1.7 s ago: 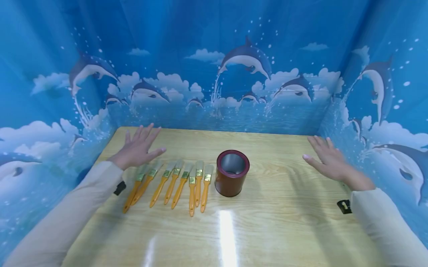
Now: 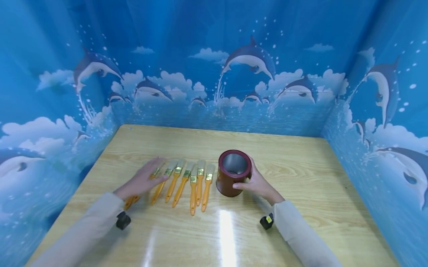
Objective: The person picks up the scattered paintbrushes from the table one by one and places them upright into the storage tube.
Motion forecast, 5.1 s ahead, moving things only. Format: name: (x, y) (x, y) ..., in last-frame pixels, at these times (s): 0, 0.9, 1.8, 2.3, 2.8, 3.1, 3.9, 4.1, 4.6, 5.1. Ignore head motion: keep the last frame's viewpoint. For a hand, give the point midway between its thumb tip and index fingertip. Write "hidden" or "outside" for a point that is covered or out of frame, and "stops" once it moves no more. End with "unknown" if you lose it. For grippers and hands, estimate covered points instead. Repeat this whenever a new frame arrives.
yellow-handled paintbrush: (129, 202) (129, 202) (137, 186) (138, 185) (139, 175) (148, 161) (201, 133) (215, 134) (226, 153) (226, 157)
left hand: (165, 166) (139, 172) (139, 180) (141, 178) (140, 166) (149, 152) (200, 128) (213, 130) (226, 148) (225, 155)

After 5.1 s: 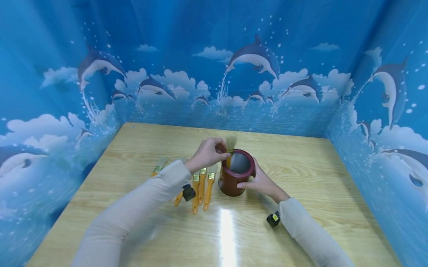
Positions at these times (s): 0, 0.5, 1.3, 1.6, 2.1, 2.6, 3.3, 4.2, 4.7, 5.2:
yellow-handled paintbrush: (229, 156) (239, 164) stops
yellow-handled paintbrush: (157, 170) (157, 170) (157, 170) (157, 170) (153, 180) (155, 179) (155, 179) (174, 146) (195, 134) (218, 132)
left hand: (229, 154) (213, 148) (166, 156) (157, 162) (156, 172) (157, 174) (157, 173) (175, 142) (194, 130) (216, 128)

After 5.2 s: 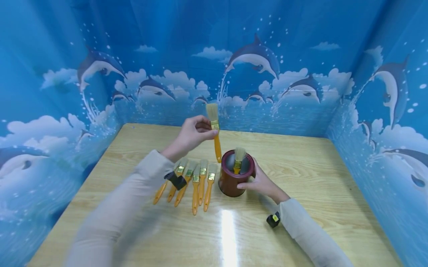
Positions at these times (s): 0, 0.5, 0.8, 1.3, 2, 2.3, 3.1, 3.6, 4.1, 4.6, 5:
yellow-handled paintbrush: (216, 133) (228, 146) (228, 152) (230, 157) (232, 162) stops
yellow-handled paintbrush: (162, 189) (162, 189) (162, 189) (162, 189) (162, 189) (162, 189) (162, 189) (168, 182) (168, 181) (165, 176) (173, 162)
left hand: (215, 129) (226, 142) (227, 147) (228, 151) (203, 144) (188, 147) (168, 164) (171, 172) (171, 173) (168, 166) (175, 153)

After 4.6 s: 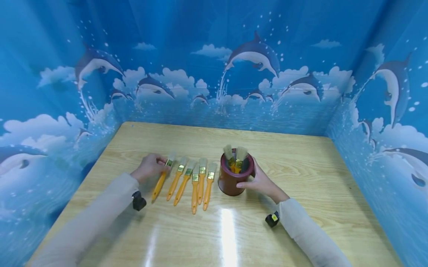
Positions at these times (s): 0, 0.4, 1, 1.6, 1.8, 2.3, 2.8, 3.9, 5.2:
yellow-handled paintbrush: (164, 176) (172, 162) (198, 144) (217, 136) (224, 142) (227, 151) (228, 154) (243, 162) (243, 162)
left hand: (167, 165) (174, 152) (195, 137) (213, 131) (219, 137) (224, 147) (224, 152) (193, 148) (181, 168)

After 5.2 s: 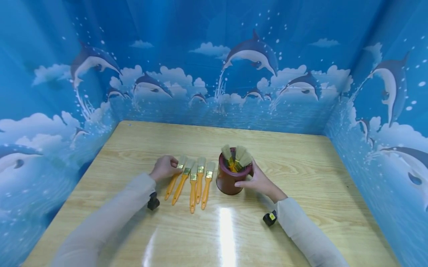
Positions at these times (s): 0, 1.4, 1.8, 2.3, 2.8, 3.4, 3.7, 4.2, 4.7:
yellow-handled paintbrush: (175, 178) (172, 161) (178, 150) (191, 141) (206, 135) (222, 145) (225, 152) (240, 164) (240, 164)
left hand: (179, 167) (175, 149) (178, 139) (188, 132) (202, 127) (218, 139) (222, 146) (219, 146) (200, 150)

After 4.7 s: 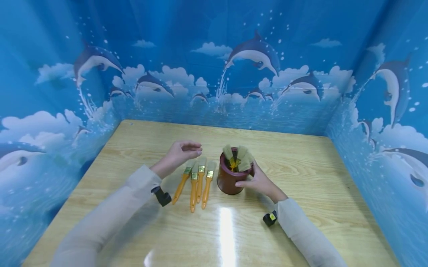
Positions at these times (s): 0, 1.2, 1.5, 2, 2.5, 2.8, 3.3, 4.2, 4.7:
yellow-handled paintbrush: (183, 181) (183, 183) (184, 181) (184, 180) (181, 177) (181, 167) (192, 153) (217, 143) (224, 148)
left hand: (201, 150) (187, 171) (189, 172) (188, 173) (185, 168) (184, 157) (191, 144) (212, 134) (222, 142)

